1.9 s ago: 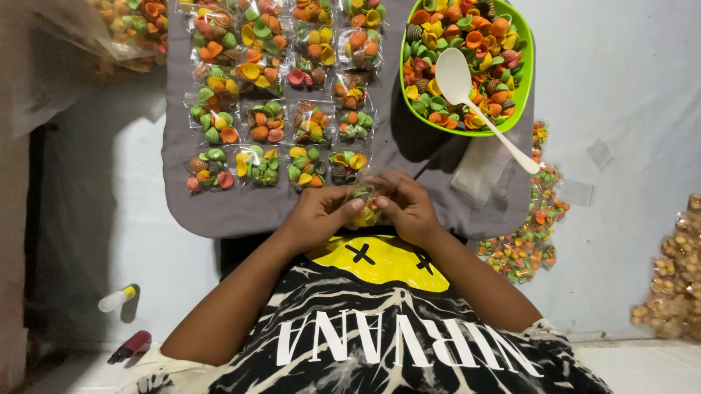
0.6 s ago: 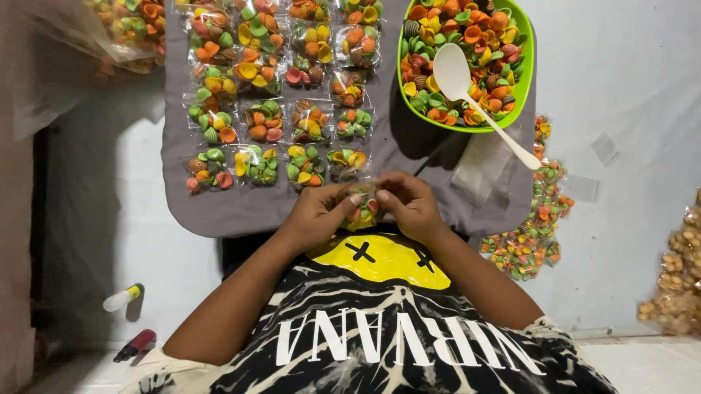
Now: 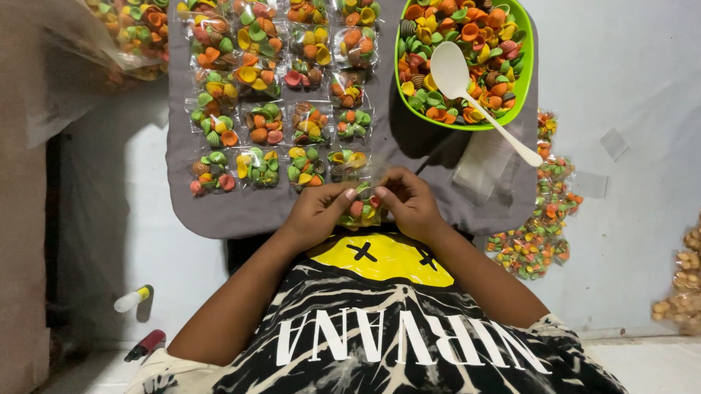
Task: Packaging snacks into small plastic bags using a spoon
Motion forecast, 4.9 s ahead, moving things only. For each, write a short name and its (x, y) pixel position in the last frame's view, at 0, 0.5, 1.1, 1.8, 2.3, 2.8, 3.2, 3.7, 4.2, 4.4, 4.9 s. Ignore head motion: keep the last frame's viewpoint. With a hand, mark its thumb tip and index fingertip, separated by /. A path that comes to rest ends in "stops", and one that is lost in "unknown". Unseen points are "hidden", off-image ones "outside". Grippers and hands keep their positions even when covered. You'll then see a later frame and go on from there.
small clear bag packed with colorful snacks: (361, 208) (362, 211) (363, 207) (351, 201) (361, 202) (372, 196) (363, 187) (301, 74) (314, 76) stops
left hand: (352, 192)/(368, 193) (353, 191)/(368, 197) (366, 216)/(368, 196) (352, 201)/(352, 182) (346, 230)/(353, 180) (362, 209)/(353, 178) (359, 202)/(359, 185) (290, 82)/(288, 55) (305, 81)/(296, 54) (305, 76)/(289, 46) (332, 158)/(309, 99)
right hand: (379, 189)/(379, 186) (380, 188)/(371, 183) (385, 192)/(375, 188) (358, 222)/(357, 195) (366, 221)/(371, 190) (379, 211)/(384, 187) (376, 201)/(378, 189) (395, 189)/(385, 178) (396, 188)/(386, 177) (397, 190)/(387, 182) (427, 203)/(431, 181)

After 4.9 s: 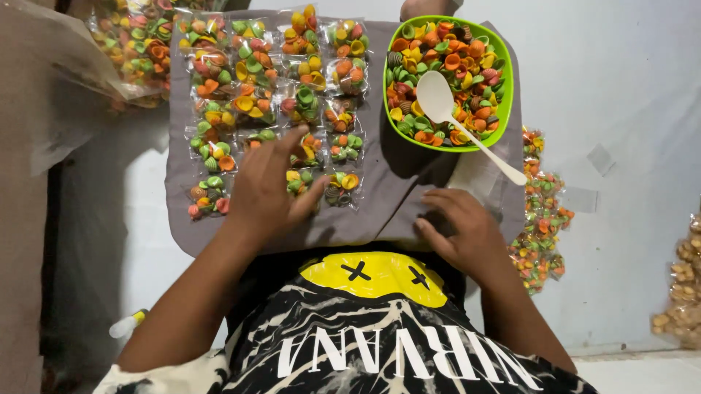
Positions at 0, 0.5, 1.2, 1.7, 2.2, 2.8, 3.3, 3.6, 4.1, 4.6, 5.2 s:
small clear plastic bag: hidden hidden (472, 183) (472, 183) (471, 185) (470, 186) (471, 252) (386, 242) (375, 232) (375, 238) (371, 239)
left hand: (326, 181)/(303, 127) (352, 257)/(341, 207) (363, 260)/(355, 208) (365, 259)/(355, 209) (366, 260)/(356, 209) (366, 260)/(357, 211) (374, 266)/(370, 218) (385, 260)/(377, 229) (370, 236)/(372, 226) (373, 240)/(375, 238) (377, 243)/(364, 254)
right hand: (418, 222)/(422, 200) (477, 219)/(470, 200) (480, 207)/(476, 208) (477, 220)/(487, 213) (485, 216)/(487, 213) (493, 205)/(497, 212) (479, 254)/(483, 259) (420, 234)/(409, 248) (388, 234)/(382, 236) (380, 233)/(393, 253) (377, 243)/(377, 233)

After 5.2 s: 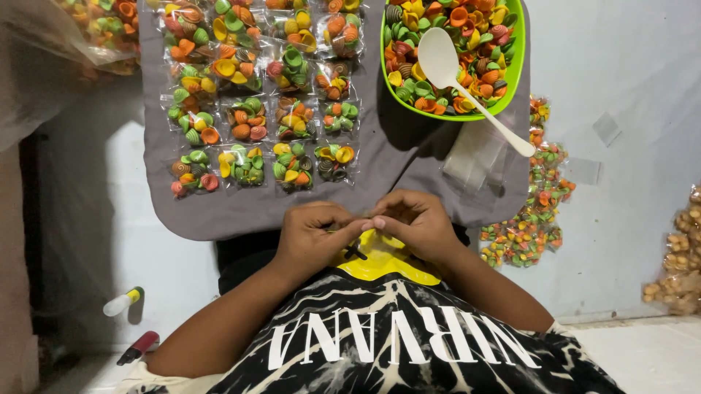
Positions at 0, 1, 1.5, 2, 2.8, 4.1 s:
small clear plastic bag: (366, 218) (358, 221) (356, 218) (363, 217) (360, 211) (361, 204)
left hand: (372, 222)/(359, 233) (366, 225)/(351, 224) (372, 244)/(354, 215) (360, 221)/(361, 204) (348, 200)/(351, 193) (341, 202)/(346, 194)
right hand: (373, 221)/(373, 210) (377, 225)/(362, 214) (369, 236)/(366, 231) (374, 221)/(372, 213) (375, 216)/(371, 210) (384, 208)/(372, 189)

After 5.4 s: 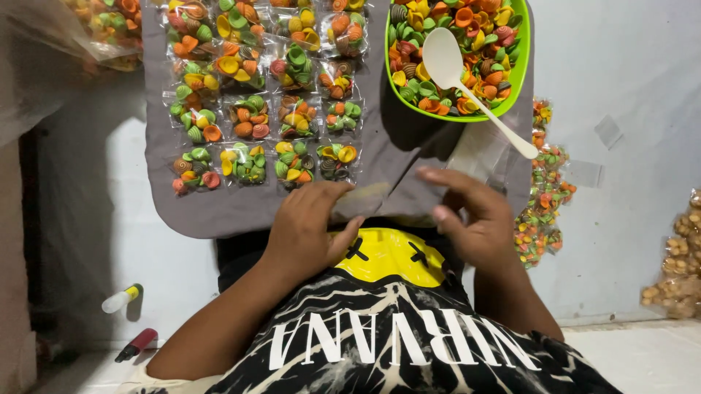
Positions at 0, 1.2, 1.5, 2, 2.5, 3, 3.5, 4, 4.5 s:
small clear plastic bag: (360, 201) (366, 204) (371, 210) (370, 203) (368, 204) (363, 215) (357, 212) (360, 215) (360, 218)
white plastic spoon: (466, 90) (466, 90) (466, 90) (466, 90) (466, 90) (466, 90) (466, 90) (473, 90) (485, 83)
left hand: (359, 218)/(352, 186) (354, 207)/(354, 205) (363, 212)/(362, 210) (362, 220)/(350, 190) (348, 197)/(352, 197) (360, 223)/(361, 194) (360, 231)/(357, 201) stops
right hand: (429, 207)/(423, 172) (382, 213)/(382, 193) (376, 210)/(382, 185) (392, 202)/(388, 192) (384, 209)/(373, 196) (374, 238)/(357, 210) (471, 167)/(491, 140) (510, 141)/(523, 115) (544, 117)/(535, 112)

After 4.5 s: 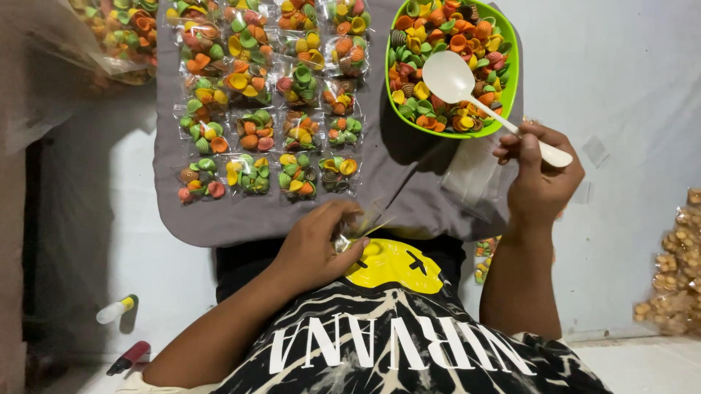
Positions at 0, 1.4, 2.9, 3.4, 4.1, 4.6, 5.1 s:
small clear plastic bag: (359, 228) (359, 226) (351, 218) (346, 236) (347, 231) (352, 227) (349, 224)
white plastic spoon: (476, 103) (501, 114) (456, 186) (525, 134) (512, 114) stops
left hand: (362, 241)/(359, 211) (363, 240)/(357, 209) (359, 236)/(353, 204) (353, 249)/(342, 220) (356, 251)/(352, 211) (361, 246)/(357, 208) (360, 240)/(354, 204)
right hand: (531, 135)/(523, 130) (566, 143)/(556, 141) (546, 229)/(533, 217) (593, 186)/(579, 178) (568, 135)/(551, 135) (563, 139)/(547, 139) (577, 133)/(562, 134)

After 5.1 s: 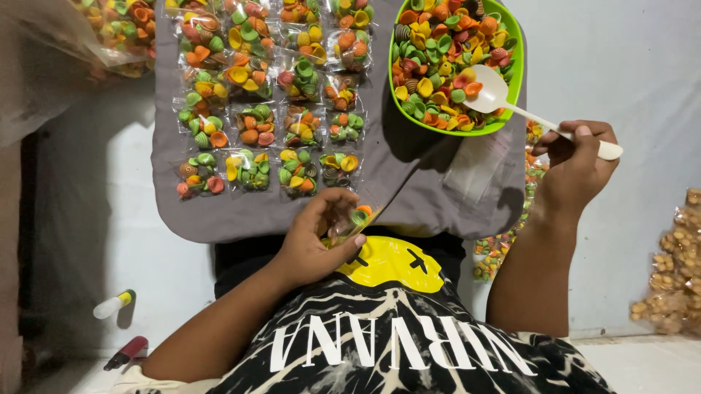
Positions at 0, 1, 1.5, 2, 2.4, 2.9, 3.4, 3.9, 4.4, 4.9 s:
small clear plastic bag: (350, 221) (348, 216) (350, 216) (352, 218) (352, 218) (354, 224) (352, 226) (350, 226) (353, 231) (360, 245)
white plastic spoon: (514, 108) (492, 144) (436, 181) (427, 192) (427, 202) (417, 204) (420, 203) (428, 201) (424, 211) (426, 215)
left hand: (362, 237)/(356, 201) (359, 229)/(348, 193) (358, 229)/(348, 194) (360, 227)/(350, 191) (361, 231)/(350, 191) (367, 239)/(368, 205) (368, 242)/(361, 196) (369, 241)/(359, 198) (348, 233)/(360, 200) (363, 240)/(374, 227)
right hand: (583, 132)/(567, 132) (583, 168)/(570, 172) (530, 191)/(511, 191) (517, 219)/(494, 210) (518, 235)/(497, 229) (497, 240)/(479, 235) (498, 239)/(481, 234) (513, 240)/(495, 235) (505, 239)/(488, 235) (518, 238)/(495, 232)

